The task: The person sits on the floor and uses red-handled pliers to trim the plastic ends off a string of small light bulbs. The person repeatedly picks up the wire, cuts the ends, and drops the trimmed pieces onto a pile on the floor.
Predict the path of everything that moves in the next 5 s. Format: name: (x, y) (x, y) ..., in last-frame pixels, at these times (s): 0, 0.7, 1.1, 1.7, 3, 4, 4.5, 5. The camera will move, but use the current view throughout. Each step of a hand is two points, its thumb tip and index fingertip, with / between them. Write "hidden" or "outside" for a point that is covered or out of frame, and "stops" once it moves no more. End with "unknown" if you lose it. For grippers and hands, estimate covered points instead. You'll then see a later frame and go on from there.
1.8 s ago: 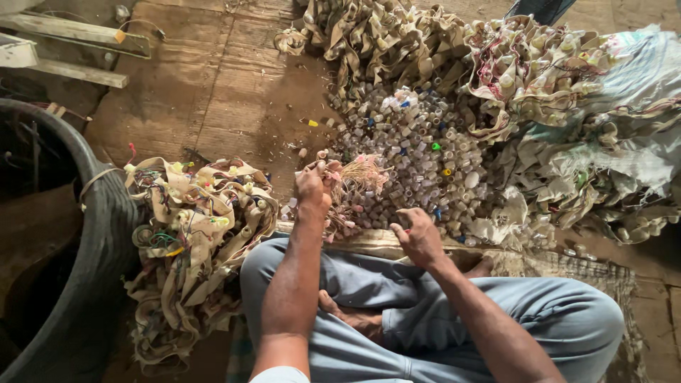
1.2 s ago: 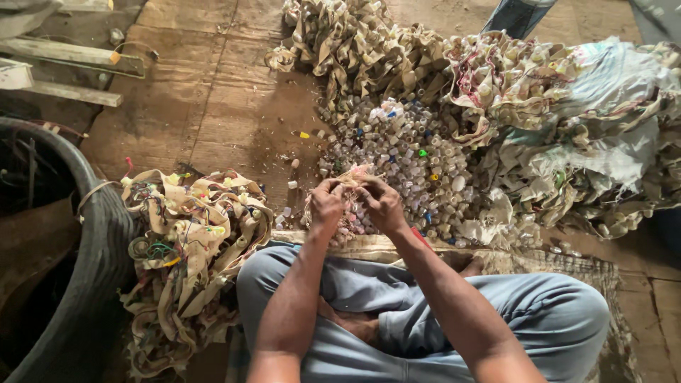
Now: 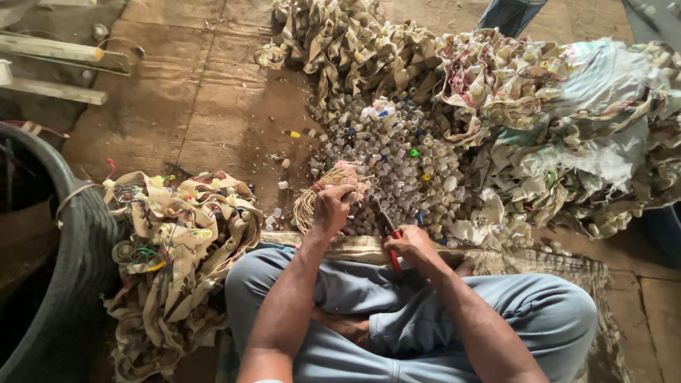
red-handled pliers: (387, 231) (376, 230) (375, 231) (376, 231) (396, 228) (399, 251) stops
bundled string of small pink light bulbs: (330, 195) (328, 193) (329, 192) (329, 192) (333, 195) (349, 208) (362, 221) (372, 224)
left hand: (353, 193)/(355, 185) (351, 194)/(353, 188) (354, 197)/(354, 190) (353, 194)/(359, 190) (323, 192)/(318, 170) (316, 212)/(317, 190) (334, 200)/(344, 195) (345, 193)/(355, 198)
right hand: (386, 244)/(396, 242) (374, 249)/(380, 250) (375, 249)/(375, 248) (375, 249)/(376, 249) (386, 239)/(393, 245) (371, 217)/(362, 205) (394, 245)/(373, 206) (375, 220)/(373, 221)

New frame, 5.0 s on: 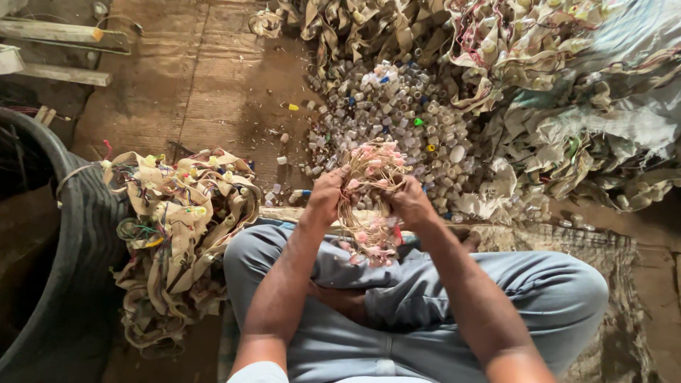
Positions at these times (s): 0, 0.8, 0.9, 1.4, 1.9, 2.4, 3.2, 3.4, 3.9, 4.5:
red-handled pliers: (392, 225) (392, 225) (392, 225) (392, 225) (392, 225) (392, 225) (392, 225) (392, 225) (399, 198) (408, 196)
bundled string of small pink light bulbs: (372, 197) (351, 186) (335, 178) (312, 189) (325, 177) (323, 177) (321, 176) (323, 174) stops
left hand: (345, 165)/(356, 170) (335, 176)/(334, 167) (318, 169)/(320, 165) (369, 193)/(384, 170) (332, 162)/(344, 153) (368, 206)/(384, 182) (356, 209)/(361, 209) (358, 212)/(354, 213) (354, 174)/(346, 179) (341, 178)/(338, 166)
right hand: (375, 192)/(374, 194) (387, 194)/(388, 195) (387, 201)/(401, 203) (383, 202)/(386, 205) (394, 182)/(398, 187) (382, 203)/(385, 199) (377, 215)/(375, 201) (391, 207)/(407, 191) (391, 218)/(400, 219) (395, 215)/(399, 223)

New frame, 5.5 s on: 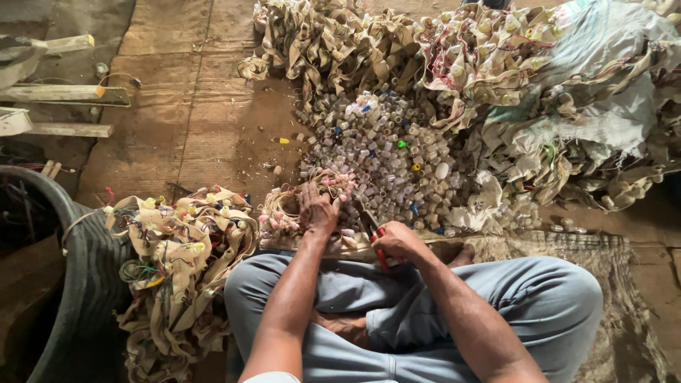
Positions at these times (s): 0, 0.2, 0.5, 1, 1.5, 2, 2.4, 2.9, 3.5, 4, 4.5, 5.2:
red-handled pliers: (371, 229) (372, 233) (376, 227) (381, 225) (378, 226) (369, 223) (325, 234) (319, 230) (321, 234) (329, 229) (342, 227) (359, 222)
left hand: (337, 201)/(325, 196) (334, 200)/(324, 197) (324, 197)/(321, 197) (314, 196)/(314, 187) (321, 202)/(320, 201) (325, 191)/(317, 189) (317, 187)/(322, 187) (309, 192)/(306, 196) (310, 191)/(317, 188) (314, 194)/(320, 198) (312, 196)/(314, 195) (309, 204)/(315, 209)
right hand: (374, 246)/(382, 250) (376, 248)/(385, 251) (375, 244)/(381, 242) (375, 246)/(384, 246) (372, 245)/(380, 245) (370, 245)/(376, 240) (360, 249)/(358, 242) (353, 243)/(350, 233) (358, 250)/(348, 238) (357, 246)/(346, 234) (357, 249)/(348, 239) (349, 248)/(352, 240)

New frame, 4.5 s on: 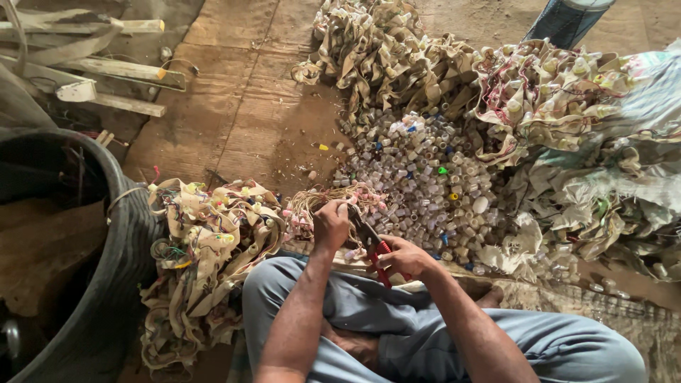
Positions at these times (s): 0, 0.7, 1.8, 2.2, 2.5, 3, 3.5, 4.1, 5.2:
red-handled pliers: (371, 243) (391, 241) (400, 247) (419, 251) (421, 257) (421, 257) (421, 257) (421, 257) (409, 249)
left hand: (343, 203)/(345, 202) (338, 210)/(343, 216) (345, 189)/(345, 180) (373, 242)/(371, 242) (370, 236)/(375, 232) (378, 234)/(379, 232) (378, 233)/(378, 230) (379, 228)/(378, 228) (382, 221)/(378, 224)
right hand: (379, 264)/(370, 252) (370, 262)/(374, 254) (404, 250)/(405, 254) (419, 243)/(426, 247) (389, 240)/(393, 230) (393, 222)/(389, 230) (391, 223)/(389, 223) (410, 221)/(417, 203) (413, 259)/(430, 256)

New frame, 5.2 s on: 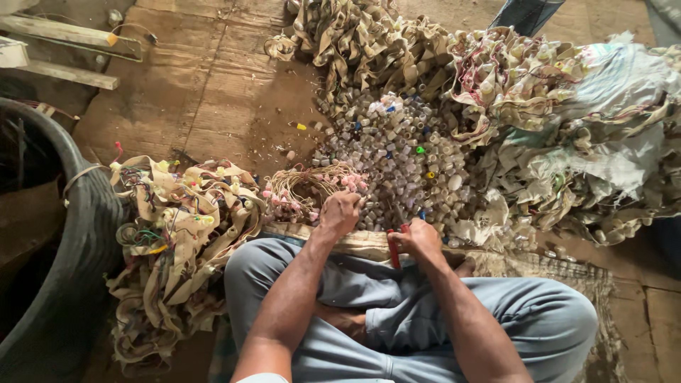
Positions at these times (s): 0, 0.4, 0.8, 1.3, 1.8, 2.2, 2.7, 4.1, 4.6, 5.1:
red-handled pliers: (398, 226) (388, 222) (374, 229) (375, 227) (378, 229) (403, 229) (408, 247) (408, 247) (408, 247) (387, 227)
left hand: (361, 200)/(357, 203) (359, 197)/(355, 200) (348, 189)/(357, 180) (349, 195)/(352, 196) (348, 192)/(351, 201) (355, 194)/(356, 194) (356, 206)/(358, 206) (361, 212)/(366, 203) (356, 210)/(362, 208) (360, 202)/(355, 209)
right hand: (391, 236)/(406, 233) (394, 236)/(390, 237) (377, 243)/(386, 242) (376, 242)/(386, 238) (378, 225)/(375, 239) (391, 229)/(397, 239) (388, 216)/(394, 211) (373, 205)/(369, 203) (390, 206)/(395, 197) (390, 240)/(392, 241)

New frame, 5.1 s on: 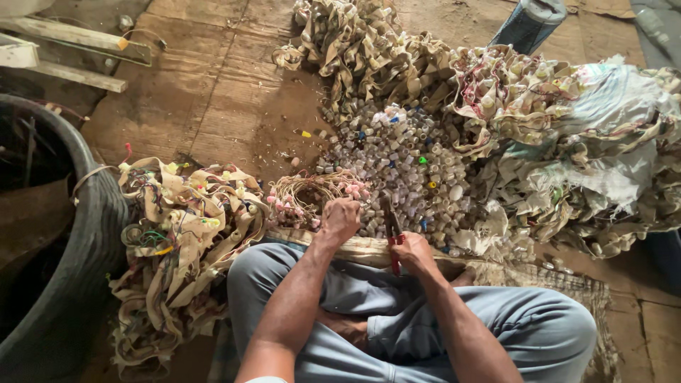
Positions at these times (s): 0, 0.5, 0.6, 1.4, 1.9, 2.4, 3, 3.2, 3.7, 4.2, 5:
red-handled pliers: (392, 230) (381, 232) (381, 231) (380, 230) (392, 221) (399, 231) (394, 246) stops
left hand: (360, 208)/(355, 214) (354, 198)/(354, 195) (354, 198)/(352, 197) (350, 199)/(353, 204) (346, 192)/(348, 203) (340, 187)/(344, 188) (340, 181)/(344, 178) (362, 201)/(367, 193) (366, 219)/(369, 216) stops
right hand: (389, 245)/(390, 247) (382, 247)/(389, 251) (381, 249)/(388, 251) (377, 249)/(389, 241) (388, 238)/(396, 245) (392, 241)/(405, 230) (362, 209)/(358, 206) (378, 211)/(375, 203) (384, 206)/(380, 213) (381, 215)/(379, 208) (381, 211)/(376, 213)

